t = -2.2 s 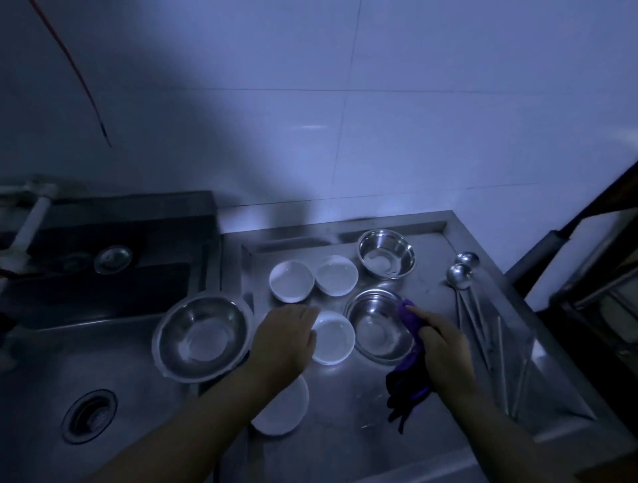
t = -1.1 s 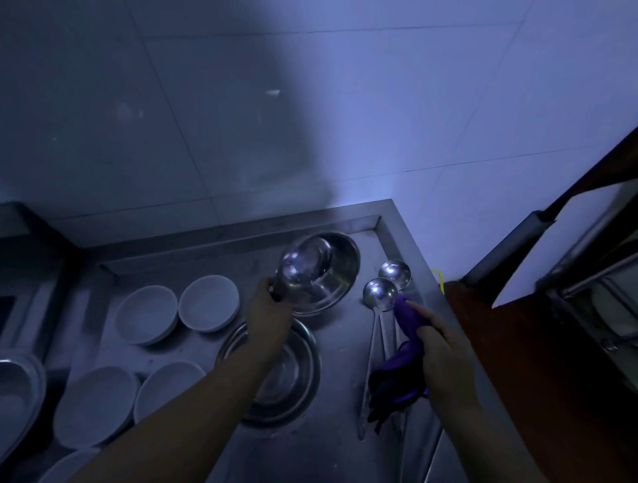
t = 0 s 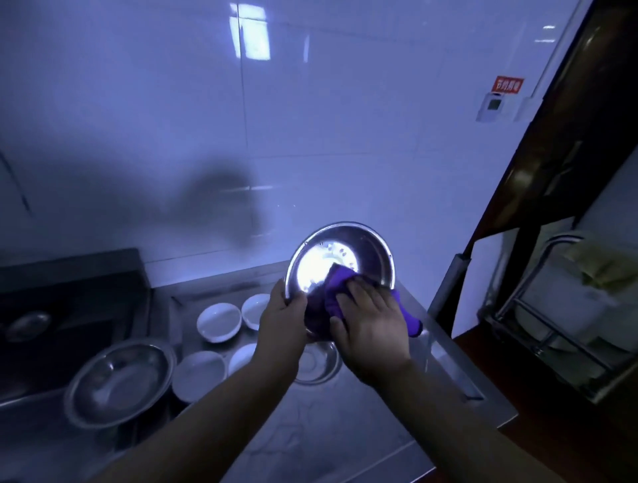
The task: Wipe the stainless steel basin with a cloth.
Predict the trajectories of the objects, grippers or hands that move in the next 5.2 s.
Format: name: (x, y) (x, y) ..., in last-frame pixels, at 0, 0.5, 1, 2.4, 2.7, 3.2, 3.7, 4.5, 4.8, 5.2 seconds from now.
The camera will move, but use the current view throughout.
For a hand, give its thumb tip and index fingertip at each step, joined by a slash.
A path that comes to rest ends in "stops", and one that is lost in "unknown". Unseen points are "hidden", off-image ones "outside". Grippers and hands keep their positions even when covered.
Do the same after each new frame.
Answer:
purple cloth: (349, 294) (326, 313) (293, 322) (278, 333) (277, 322) (273, 327) (252, 333) (297, 298) (273, 324) (287, 292)
stainless steel basin: (339, 276) (312, 297) (300, 299) (269, 312) (259, 283) (247, 308) (237, 310) (232, 319) (226, 315) (248, 366)
left hand: (303, 292)/(308, 278) (274, 307)/(285, 281) (248, 314)/(274, 276) (228, 335)/(250, 284) (252, 328)/(232, 285) (214, 324)/(223, 262) (192, 334)/(213, 286) (186, 311)/(221, 267) (176, 312)/(211, 265) (209, 329)/(243, 308)
right hand: (339, 315)/(343, 299) (328, 340)/(312, 323) (289, 351)/(271, 326) (272, 353)/(254, 345) (249, 334)/(246, 327) (266, 341)/(253, 339) (246, 355)/(224, 345) (244, 328)/(224, 293) (251, 359)/(219, 348) (247, 329)/(240, 323)

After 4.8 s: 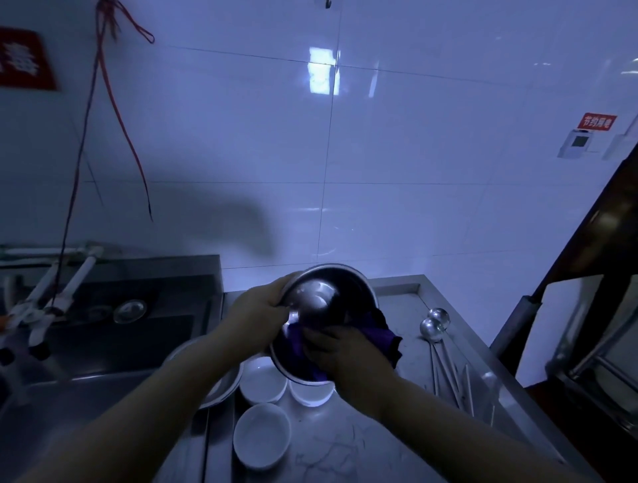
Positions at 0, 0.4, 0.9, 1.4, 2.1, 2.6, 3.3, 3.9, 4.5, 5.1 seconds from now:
purple cloth: (354, 339) (374, 309) (353, 361) (376, 359) (391, 332) (368, 322) (350, 337) (347, 308) (356, 296) (358, 304)
stainless steel basin: (324, 322) (339, 370) (341, 320) (332, 337) (318, 339) (345, 313) (317, 298) (317, 291) (313, 306) (314, 297)
left hand: (279, 314)/(312, 276) (305, 332)/(332, 318) (297, 315)/(320, 286) (304, 317)/(315, 290) (292, 332)/(303, 344) (307, 295)/(333, 313) (262, 279)/(293, 281) (271, 276)/(299, 279) (285, 287)/(313, 288) (283, 293)/(306, 288)
right hand: (332, 368)/(304, 353) (335, 338)/(327, 332) (313, 408)/(312, 360) (357, 386)/(344, 381) (383, 325)/(400, 292) (326, 342)/(323, 312) (369, 303)/(373, 276) (324, 320)/(310, 295) (331, 296)/(319, 266) (360, 316)/(351, 288)

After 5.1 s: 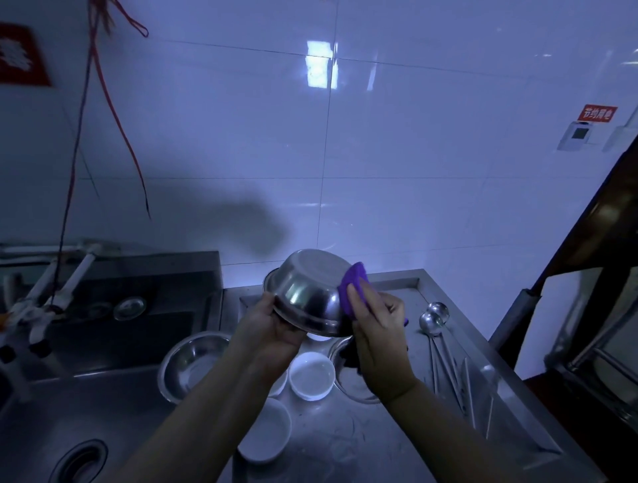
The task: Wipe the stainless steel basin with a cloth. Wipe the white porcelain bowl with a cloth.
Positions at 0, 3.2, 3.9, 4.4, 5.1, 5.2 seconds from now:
purple cloth: (356, 299) (348, 389) (373, 385) (412, 370) (409, 350) (411, 349)
stainless steel basin: (312, 292) (199, 363) stops
white porcelain bowl: (312, 375) (312, 375) (312, 375) (312, 376) (339, 336) (346, 334)
left hand: (281, 288)/(304, 283) (194, 435)/(190, 409) (283, 377)/(284, 382) (319, 395)/(307, 396) (352, 355)/(330, 336) (359, 355)/(334, 332)
right hand: (357, 311)/(348, 283) (356, 348)/(350, 334) (381, 347)/(376, 334) (410, 336)/(406, 327) (400, 314)/(397, 304) (403, 312)/(401, 300)

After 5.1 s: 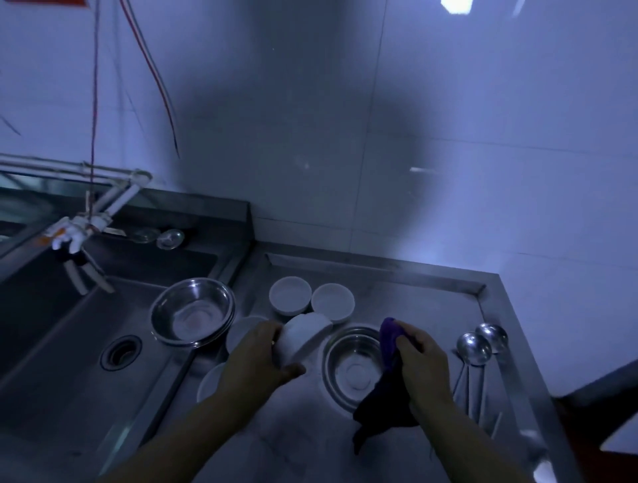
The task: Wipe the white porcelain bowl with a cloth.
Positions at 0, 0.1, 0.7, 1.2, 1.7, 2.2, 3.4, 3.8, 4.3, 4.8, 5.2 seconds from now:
purple cloth: (387, 388) (388, 389) (323, 302) (311, 298) (321, 308) (312, 300) (284, 299) (308, 288) (285, 315) (314, 318) (351, 353)
white porcelain bowl: (302, 339) (307, 340) (327, 285) (318, 273) (339, 275) (331, 255) (306, 249) (289, 270) (283, 265) (279, 304) (307, 288)
left hand: (305, 367)/(288, 336) (308, 373)/(291, 333) (303, 286)/(299, 285) (295, 245)/(306, 249) (319, 248)/(333, 238) (299, 237)/(313, 218) (279, 230)/(294, 204) (276, 234)/(304, 224) (271, 230)/(300, 220) (295, 264)/(309, 260) (281, 326)/(303, 314)
right hand: (396, 336)/(393, 323) (399, 336)/(399, 321) (321, 311)/(311, 294) (299, 337)/(291, 303) (288, 327)/(284, 295) (276, 310)/(279, 280) (257, 314)/(259, 273) (302, 299)/(300, 259) (280, 340)/(277, 309) (313, 321)/(309, 321) (332, 331)/(320, 306)

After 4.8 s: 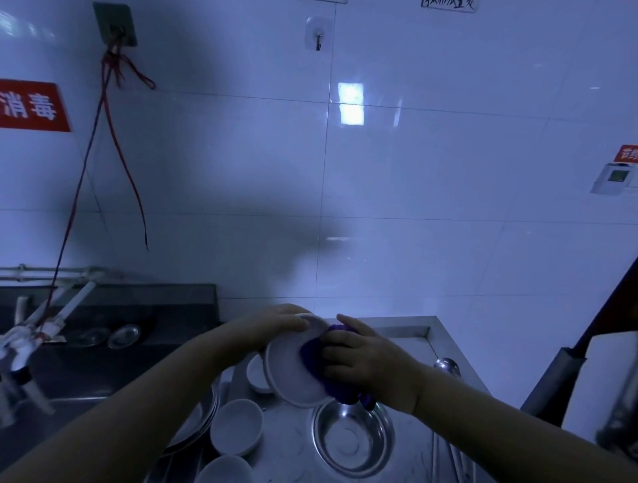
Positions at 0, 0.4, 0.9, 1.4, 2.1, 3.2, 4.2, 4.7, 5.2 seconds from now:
purple cloth: (331, 367) (363, 390) (357, 331) (358, 326) (330, 321) (342, 294) (297, 389) (290, 436) (288, 446)
white porcelain bowl: (301, 361) (322, 342) (331, 325) (335, 325) (301, 293) (307, 315) (217, 369) (183, 389) (160, 402)
left hand: (313, 324)/(318, 320) (307, 378)/(323, 365) (328, 337)/(334, 324) (331, 322)/(340, 311) (283, 290)/(295, 280) (306, 299)/(320, 291) (199, 380)/(212, 373) unknown
right hand: (332, 368)/(326, 371) (344, 375)/(331, 356) (346, 314)/(351, 278) (355, 285)/(337, 276) (326, 313)/(322, 293) (317, 312)/(312, 286) (281, 337)/(271, 344) (300, 381)/(283, 379) (299, 390)/(288, 388)

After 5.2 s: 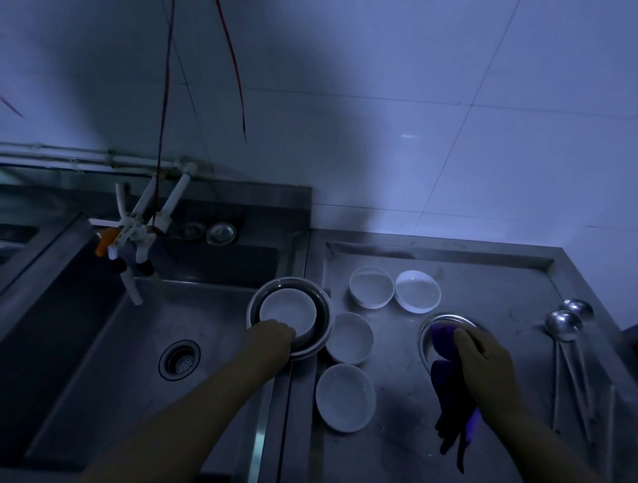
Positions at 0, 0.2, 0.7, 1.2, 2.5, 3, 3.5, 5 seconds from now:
purple cloth: (452, 390) (452, 386) (472, 400) (521, 420) (598, 300) (572, 317) (604, 325) (615, 323)
white porcelain bowl: (288, 314) (289, 315) (310, 325) stops
white porcelain bowl: (345, 397) (345, 397) (345, 397) (374, 405) (552, 306) (572, 309) (577, 282) (600, 317)
left hand: (278, 339)/(283, 339) (288, 339)/(301, 327) (336, 405)/(321, 396) (364, 428)/(359, 422) (543, 295)/(541, 298) (565, 277)/(570, 280) (573, 245)/(572, 247) outside
right hand: (459, 333)/(447, 329) (457, 327)/(444, 328) (471, 344)/(457, 341) (513, 362)/(498, 357) (583, 352)/(537, 310) (544, 351)/(542, 340) (532, 340)/(549, 309) (598, 336)/(580, 336)

